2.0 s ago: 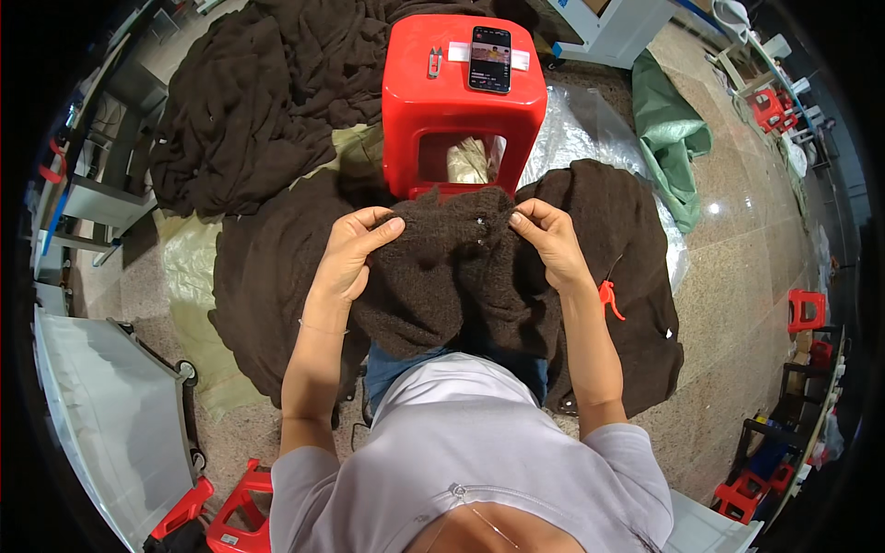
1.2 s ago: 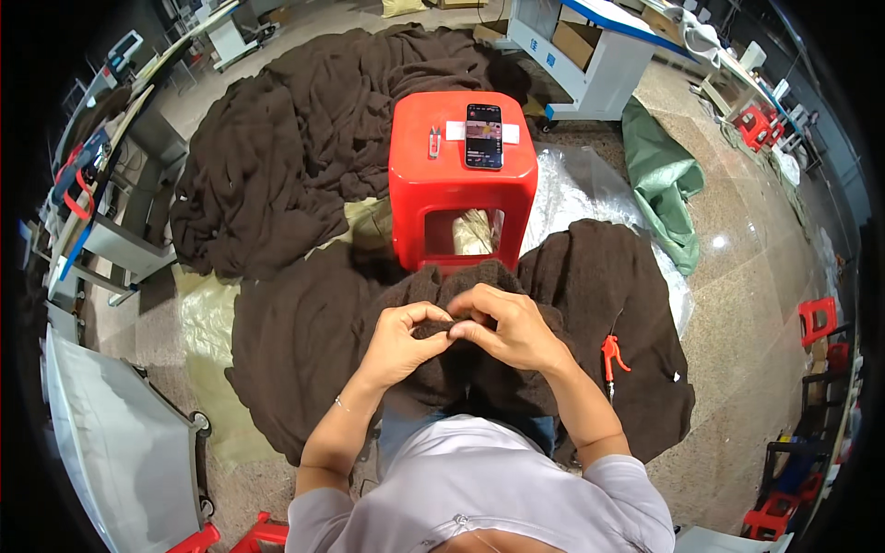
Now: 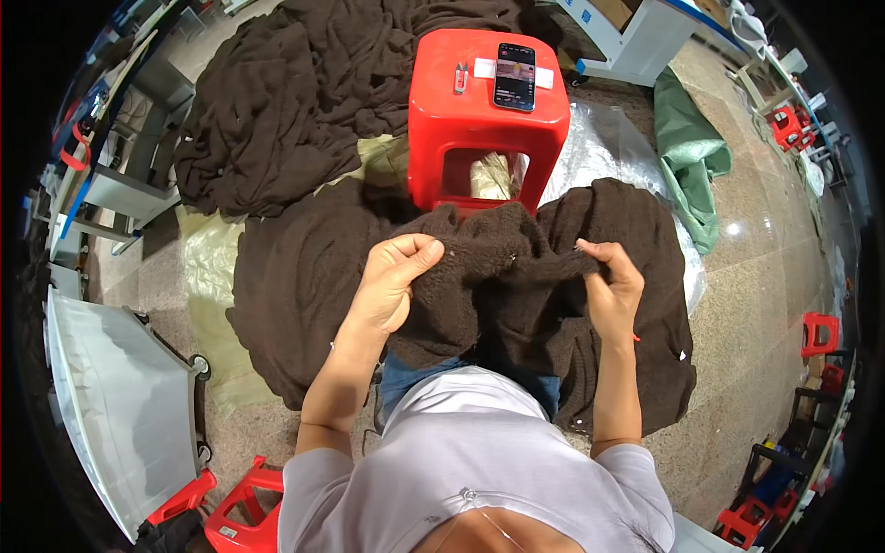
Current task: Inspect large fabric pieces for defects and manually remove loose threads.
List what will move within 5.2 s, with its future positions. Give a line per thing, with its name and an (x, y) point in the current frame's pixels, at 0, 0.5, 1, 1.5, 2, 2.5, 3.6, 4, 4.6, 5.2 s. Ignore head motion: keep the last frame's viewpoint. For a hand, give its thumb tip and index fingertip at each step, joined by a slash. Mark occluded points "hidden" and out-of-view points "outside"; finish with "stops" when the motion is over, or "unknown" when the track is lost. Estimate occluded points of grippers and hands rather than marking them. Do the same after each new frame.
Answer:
dark brown knit garment: (484, 283) (478, 280) (478, 280) (473, 285) (472, 293) (472, 286) (470, 279) (469, 280) (469, 294) (465, 281)
left hand: (435, 245)/(440, 250) (479, 268)/(479, 252) (472, 278)/(471, 271) (426, 259)/(427, 256) (457, 275)/(457, 261) (422, 244)/(425, 230) (455, 243)/(466, 249) (458, 250)/(465, 248) (457, 279)/(457, 273) (452, 277)/(453, 275)
right hand: (584, 269)/(580, 251) (502, 279)/(497, 268) (486, 291)/(488, 277) (546, 256)/(541, 234) (472, 268)/(478, 266) (498, 295)/(509, 270) (491, 283)/(486, 271) (492, 275)/(484, 264) (486, 283)/(477, 263) (472, 289)/(476, 277)

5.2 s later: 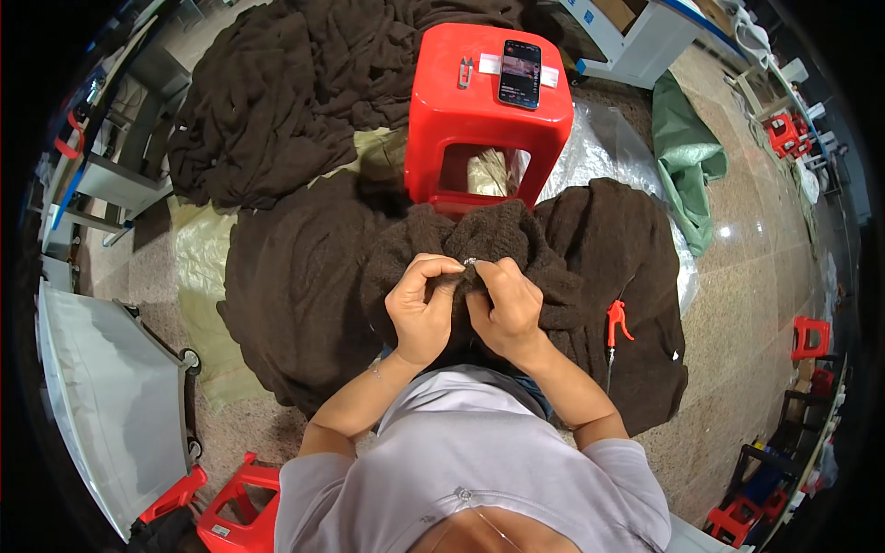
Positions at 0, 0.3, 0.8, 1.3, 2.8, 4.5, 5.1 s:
dark brown knit garment: (467, 279) (471, 279) (477, 275) (459, 291) (253, 106) stops
dark brown knit garment: (293, 288) (293, 288) (293, 288) (293, 288) (290, 304) (488, 318) (495, 305)
left hand: (456, 275)/(457, 273) (465, 275)/(466, 271) (481, 306)/(489, 248) (475, 391)/(534, 302) (319, 360)/(303, 340) (430, 288)/(435, 303) (440, 324)/(427, 303)
right hand: (476, 287)/(481, 275) (485, 283)/(485, 261) (520, 280)/(520, 260) (551, 425)/(560, 411) (472, 341)/(470, 333) (582, 266)/(586, 256) (563, 272)/(566, 290)

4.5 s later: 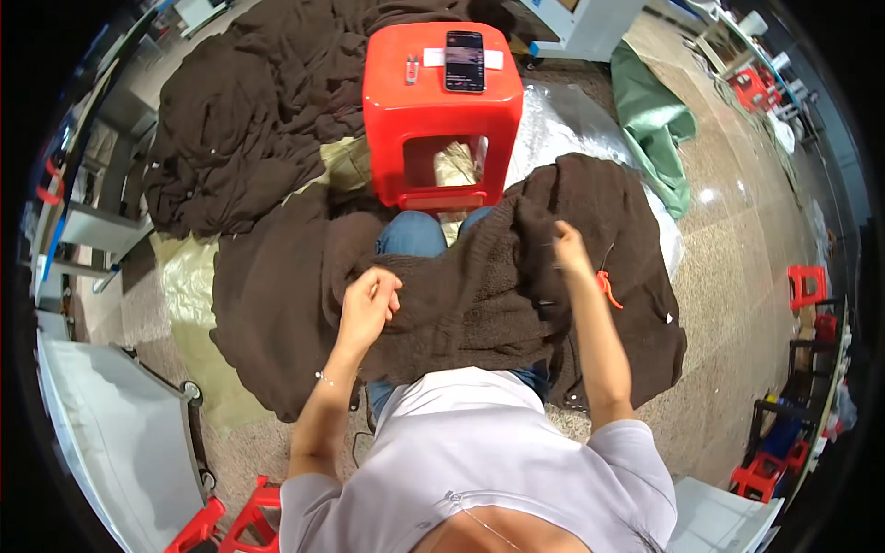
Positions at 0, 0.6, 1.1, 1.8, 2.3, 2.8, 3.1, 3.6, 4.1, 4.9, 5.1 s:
dark brown knit garment: (463, 297) (466, 283) (501, 272) (478, 288) (446, 279) (446, 275) (447, 283) (429, 266) (446, 271) (438, 284) (437, 281)
left hand: (402, 275)/(410, 290) (419, 311)/(403, 293) (400, 247)/(398, 232) (453, 265)/(456, 252) (433, 281)/(428, 266) (417, 263)/(417, 251) (421, 252)/(419, 254) (423, 255)/(431, 246) (424, 273)/(428, 266) (430, 286)/(433, 276) (433, 284)/(436, 273)
right hand: (558, 241)/(561, 231) (538, 248)/(544, 266) (660, 231)/(664, 222) (586, 277)/(595, 265) (459, 310)/(448, 298) (442, 316)/(435, 303) (446, 313)/(433, 298) (449, 282)/(447, 268) (443, 283)/(440, 274) (438, 295)/(452, 282) (446, 292)/(452, 281)

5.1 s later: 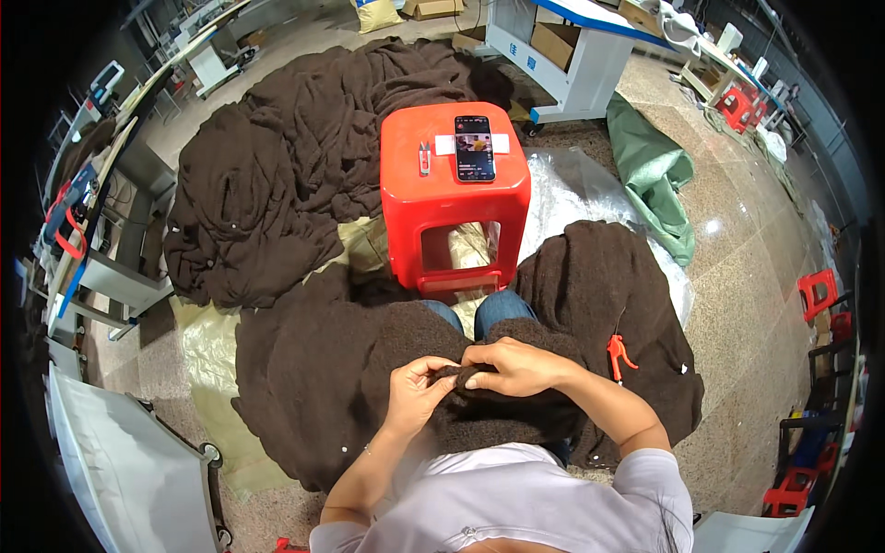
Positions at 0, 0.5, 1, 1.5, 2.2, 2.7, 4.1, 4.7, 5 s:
dark brown knit garment: (463, 387) (465, 394) (461, 377) (484, 378) (476, 366) (480, 367) (467, 371) stops
left hand: (457, 378)/(458, 367) (456, 380)/(456, 377) (452, 361)/(457, 344) (444, 347)/(445, 346) (441, 341)/(441, 340) (441, 337)/(442, 336) (397, 359)/(393, 349) (483, 374)/(487, 366) (465, 369)/(468, 357)
right hand: (469, 385)/(474, 374) (474, 393)/(486, 388) (474, 360)/(476, 354) (507, 258)/(504, 257) (490, 147)/(489, 133) (497, 208)/(494, 192) (525, 349)/(529, 339) (485, 374)/(484, 352) (479, 370)/(486, 363)

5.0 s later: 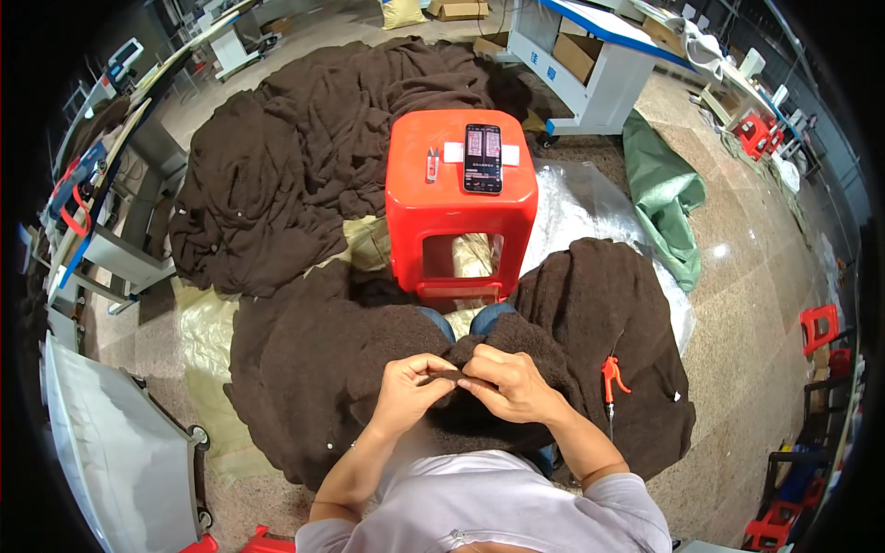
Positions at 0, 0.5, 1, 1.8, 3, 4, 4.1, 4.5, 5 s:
left hand: (451, 382)/(455, 371) (446, 371)/(452, 360) (416, 363)/(413, 349) (402, 354)/(409, 343) (452, 370)/(448, 356) (426, 385)/(428, 374) (414, 379)/(414, 371) (436, 384)/(436, 377) (428, 361)/(429, 347)
right hand: (464, 385)/(472, 379) (456, 383)/(469, 379) (516, 362)/(517, 350) (548, 353)/(544, 339) (478, 375)/(473, 366) (502, 360)/(492, 345) (497, 357)/(487, 337) (442, 387)/(452, 382) (439, 378)/(453, 374)

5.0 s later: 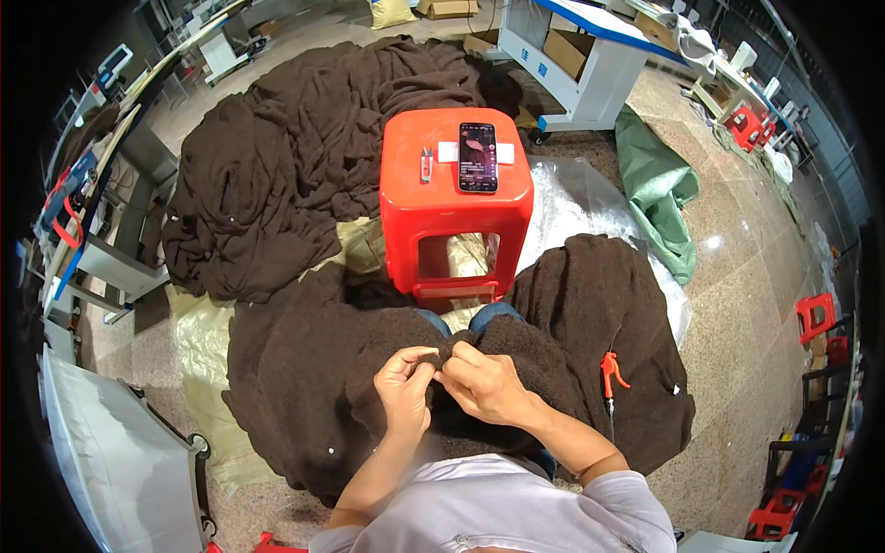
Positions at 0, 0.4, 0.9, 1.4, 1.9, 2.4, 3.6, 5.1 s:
left hand: (429, 365)/(430, 351) (393, 368)/(398, 358) (457, 367)/(461, 364) (451, 374)/(445, 359) (447, 376)/(445, 370) (405, 378)/(405, 371) (433, 388)/(431, 380) (406, 348)/(412, 343)
right hand: (441, 382)/(455, 377) (537, 354)/(525, 337) (479, 386)/(477, 381) (470, 379)/(465, 372) (463, 386)/(469, 378) (500, 352)/(497, 339) (443, 383)/(454, 379) (519, 349)/(521, 339)

